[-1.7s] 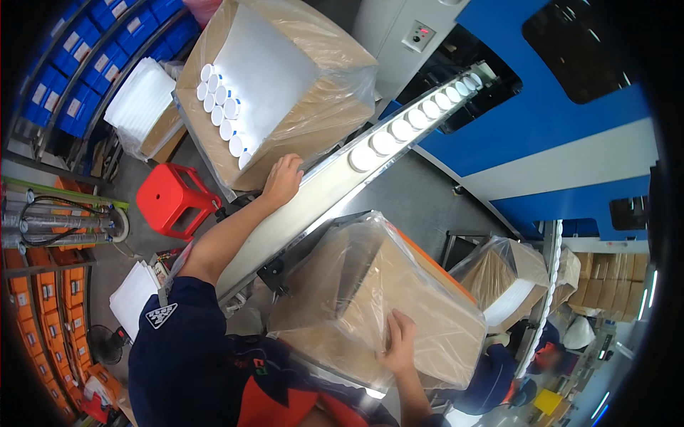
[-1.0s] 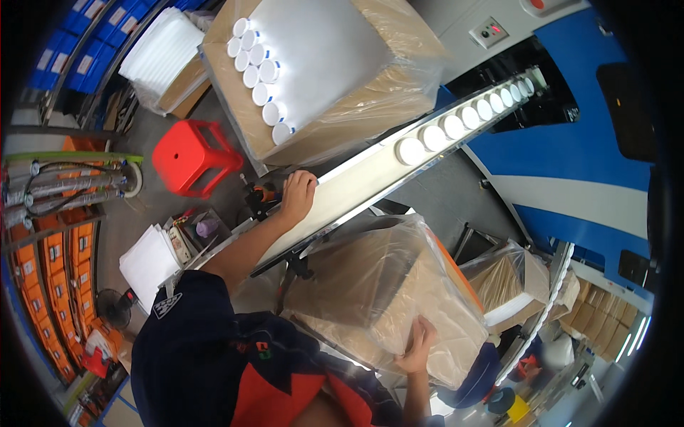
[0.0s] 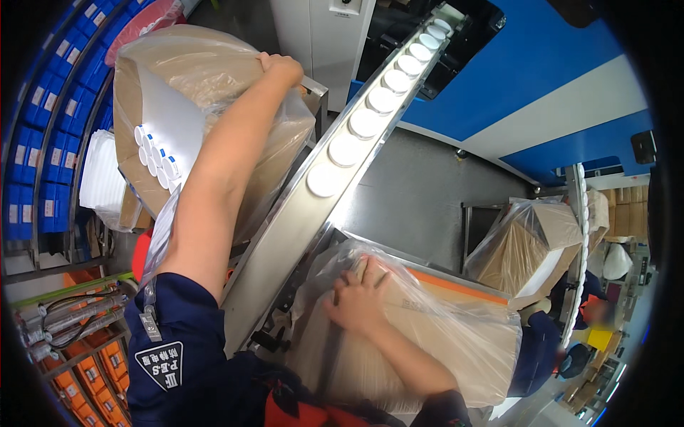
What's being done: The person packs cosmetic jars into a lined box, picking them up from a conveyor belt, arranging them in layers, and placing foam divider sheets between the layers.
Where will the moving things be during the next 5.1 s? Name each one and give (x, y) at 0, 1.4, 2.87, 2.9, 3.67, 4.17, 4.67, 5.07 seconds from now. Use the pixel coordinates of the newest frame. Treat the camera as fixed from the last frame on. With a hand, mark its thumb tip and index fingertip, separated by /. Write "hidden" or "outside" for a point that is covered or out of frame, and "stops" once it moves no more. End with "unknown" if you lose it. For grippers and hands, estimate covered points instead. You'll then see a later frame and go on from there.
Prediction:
plastic-lined cardboard box: (404, 331) (404, 331) (392, 324) (393, 325) (377, 325) (386, 323) (396, 317) (387, 326)
left hand: (287, 81)/(289, 74) (328, 13)/(327, 7) (266, 346)/(265, 341) (269, 350)/(268, 343) (345, 390)/(347, 385) (357, 380)/(356, 379) (360, 383)/(363, 374) (347, 390)/(349, 383)
right hand: (328, 301)/(340, 282) (355, 262)/(365, 246) (362, 255)/(369, 241) (363, 256)/(369, 241) (380, 218)/(393, 210) (374, 292)/(372, 274) (389, 358)/(391, 347) (385, 395)/(386, 399)

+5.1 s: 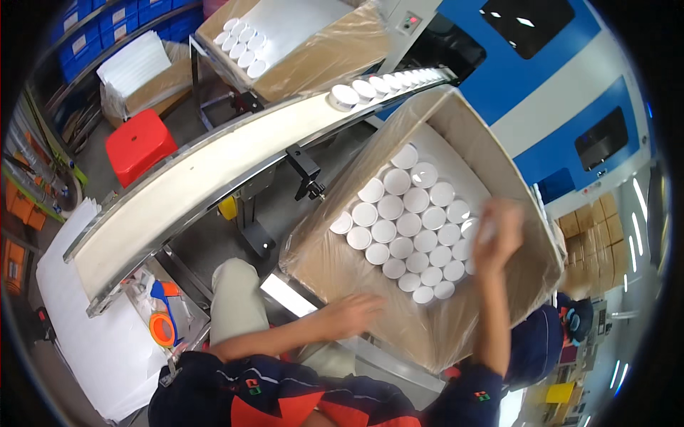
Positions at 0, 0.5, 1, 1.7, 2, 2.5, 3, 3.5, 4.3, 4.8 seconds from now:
plastic-lined cardboard box: (422, 230) (432, 240) stops
white jar with blue label: (343, 97) (343, 97) (343, 97) (343, 97) (343, 97) (343, 97) (321, 117) (298, 102) (419, 286) (422, 311)
white jar with blue label: (363, 91) (363, 91) (363, 91) (363, 91) (363, 91) (363, 91) (347, 106) (330, 95) (359, 282) (362, 283)
left hand: (366, 332)/(374, 313) (298, 341)/(293, 335) (301, 339)/(303, 335) (297, 336)/(299, 330) (320, 340)/(327, 332) (313, 230)/(315, 221) (304, 227)/(307, 222) (290, 221)/(290, 215) (344, 320)/(348, 295) (354, 318)/(365, 295)
right hand: (478, 222)/(487, 210) (335, 347)/(339, 320) (333, 349)/(340, 328) (360, 317)/(366, 312) (372, 300)/(384, 290) (323, 130)/(330, 81) (309, 133)/(312, 102) (267, 124)/(282, 104) (429, 318)/(392, 280) (441, 340)/(404, 302)

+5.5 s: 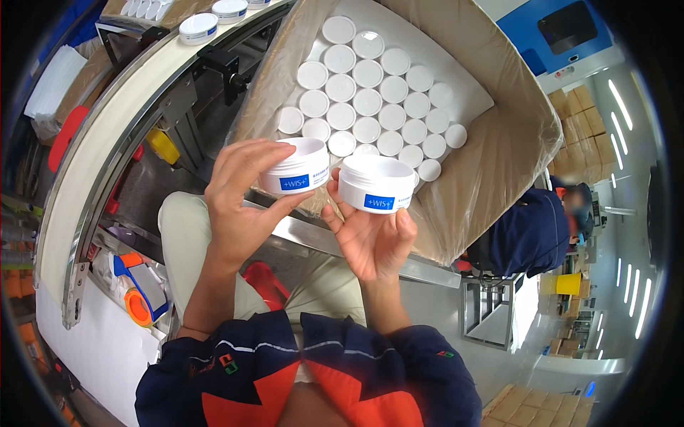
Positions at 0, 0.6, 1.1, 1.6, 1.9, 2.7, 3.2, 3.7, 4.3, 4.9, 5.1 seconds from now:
white jar with blue label: (376, 184) (446, 128) (467, 114) (437, 92) stops
white jar with blue label: (295, 165) (302, 166) (310, 167) (326, 169) (470, 102) (478, 98) (480, 103) stops
white jar with blue label: (198, 28) (198, 28) (198, 28) (198, 28) (198, 28) (198, 28) (198, 28) (117, 111) (244, 13) (448, 62) (447, 66)
white jar with blue label: (229, 10) (229, 10) (229, 10) (229, 10) (229, 10) (229, 10) (229, 10) (131, 82) (167, 99) (467, 78) (468, 80)
left hand: (300, 195)/(289, 150) (307, 183)/(295, 152) (309, 183)/(296, 154) (334, 185)/(310, 162) (338, 209)/(328, 174) (345, 218)/(344, 199) (323, 185)/(323, 174) (299, 163)/(297, 155) (295, 172)/(293, 162) (300, 191)/(298, 177) (297, 194)/(294, 179)
right hand: (404, 211)/(364, 161) (443, 136)/(460, 130) (452, 111)/(479, 116) (332, 199)/(335, 147) (445, 102)/(484, 101) (467, 96)/(490, 100) (245, 48)/(239, 12) (132, 127)/(129, 84) (295, 21)/(171, 35) (427, 68)/(461, 65) (431, 70)/(462, 69)

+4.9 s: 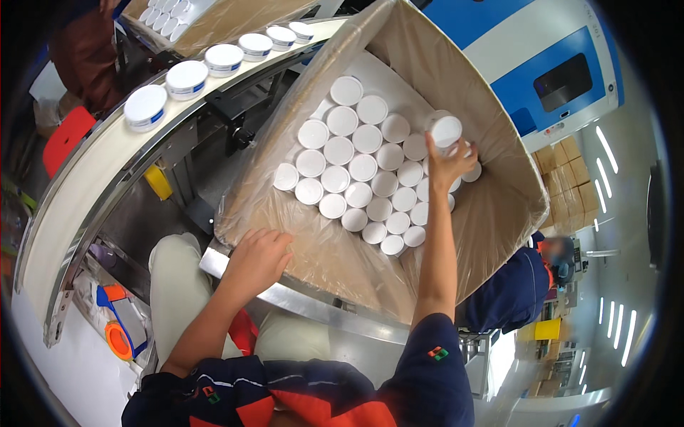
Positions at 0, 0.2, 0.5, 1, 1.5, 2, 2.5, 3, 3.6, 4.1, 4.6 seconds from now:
white jar with blue label: (145, 107) (145, 107) (145, 107) (145, 107) (119, 139) (133, 125) (421, 99) (404, 98) (403, 95) (402, 102) (402, 102)
white jar with blue label: (187, 79) (187, 79) (187, 79) (187, 79) (156, 102) (175, 79) (441, 121) (435, 120) (428, 119) stops
white jar with blue label: (223, 59) (223, 59) (223, 59) (223, 59) (223, 59) (223, 59) (223, 59) (223, 59) (223, 59) (223, 59) (138, 117)
left hand: (289, 256)/(288, 242) (285, 259)/(284, 243) (286, 261)/(284, 244) (293, 260)/(290, 245) (303, 253)/(301, 238) (306, 258)/(306, 241) (296, 261)/(296, 244) (294, 263)/(292, 246) (295, 262)/(295, 246) (241, 315)/(238, 298) (136, 378)/(110, 359)
right hand: (424, 138)/(457, 136) (427, 136)/(456, 136) (423, 136)/(456, 136) (427, 123)/(444, 122) (122, 169)/(123, 100) (132, 187)/(129, 92) (396, 102)/(434, 104) (386, 100)/(426, 100) (392, 92)/(423, 93) (126, 166)/(116, 100) (103, 191)/(84, 119)

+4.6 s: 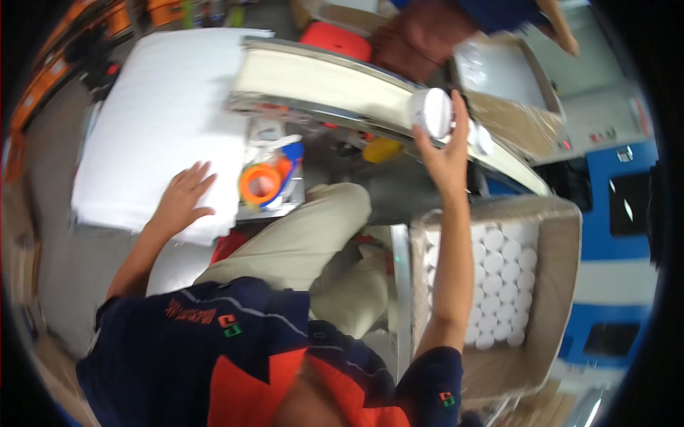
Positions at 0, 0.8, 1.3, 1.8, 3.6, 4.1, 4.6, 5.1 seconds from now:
white jar with blue label: (432, 112) (527, 229) (529, 228) (557, 366) hidden hidden hidden hidden
white jar with blue label: (468, 130) (468, 130) (468, 130) (468, 130) (468, 130) (335, 68) (350, 67) (457, 241)
white jar with blue label: (479, 138) (479, 138) (479, 138) (479, 138) (479, 138) (364, 88) (370, 67) (463, 280)
white jar with blue label: (486, 143) (486, 143) (486, 143) (486, 143) (486, 143) (397, 101) (412, 162) (455, 318)
white foam divider sheet: (160, 133) (143, 145) (114, 93) (114, 254) (488, 284) stops
left hand: (208, 211)/(212, 176) (92, 132)/(89, 123) (33, 135)/(31, 114) unknown
right hand: (415, 131)/(455, 95) (523, 222)/(544, 235) (521, 217)/(539, 228) (309, 406)/outside (448, 313)/(447, 317) (391, 118)/(430, 83) (445, 193)/(478, 159) (479, 343)/(478, 323)

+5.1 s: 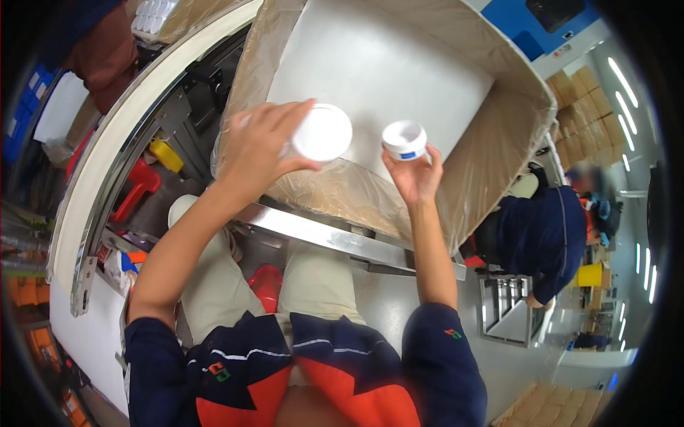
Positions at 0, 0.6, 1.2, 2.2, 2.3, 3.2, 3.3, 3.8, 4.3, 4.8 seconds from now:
white jar with blue label: (262, 126) (274, 115) (281, 132) stops
white jar with blue label: (322, 132) (301, 134) (312, 134) stops
white jar with blue label: (405, 141) (388, 154) (383, 154) (314, 128) (313, 132) (325, 150) (324, 152) (320, 161) (325, 157) (325, 158)
left hand: (314, 170)/(310, 103) (290, 149)/(306, 118) (298, 110)/(284, 90) (276, 160)/(275, 155) (284, 158)/(281, 155) (292, 163)/(291, 124) (291, 169)/(292, 128) (291, 170)/(286, 130) (286, 163)/(279, 127) (285, 166)/(279, 127)
right hand: (430, 144)/(407, 130) (425, 153)/(390, 138) (415, 153)/(392, 140) (325, 127)/(311, 124) (326, 131)/(309, 128) (340, 138)/(300, 127) (339, 140)/(299, 128) (331, 152)/(309, 136) (308, 159)/(325, 126) (311, 161)/(328, 127)

